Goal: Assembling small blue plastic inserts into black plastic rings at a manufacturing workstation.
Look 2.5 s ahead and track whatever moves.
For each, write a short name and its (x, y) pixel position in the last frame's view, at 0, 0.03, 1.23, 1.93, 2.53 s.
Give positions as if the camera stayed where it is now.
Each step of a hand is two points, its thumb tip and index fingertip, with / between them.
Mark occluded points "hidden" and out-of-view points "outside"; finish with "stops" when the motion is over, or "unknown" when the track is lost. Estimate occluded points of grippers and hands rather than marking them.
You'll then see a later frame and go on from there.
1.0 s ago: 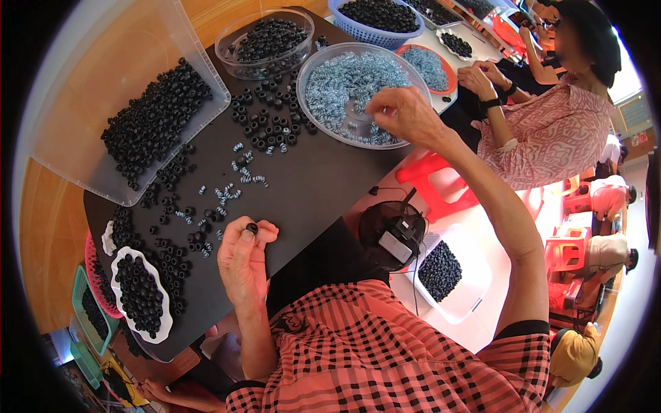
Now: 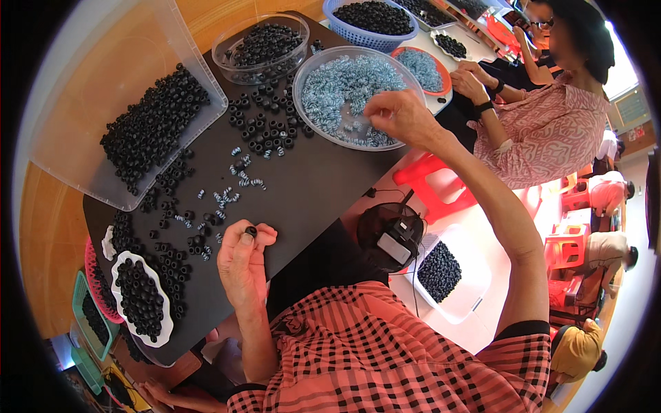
right hand: (377, 116)/(371, 112) (376, 118)/(370, 115) (266, 229)/(252, 227) (258, 228)/(242, 222) (260, 231)/(252, 225)

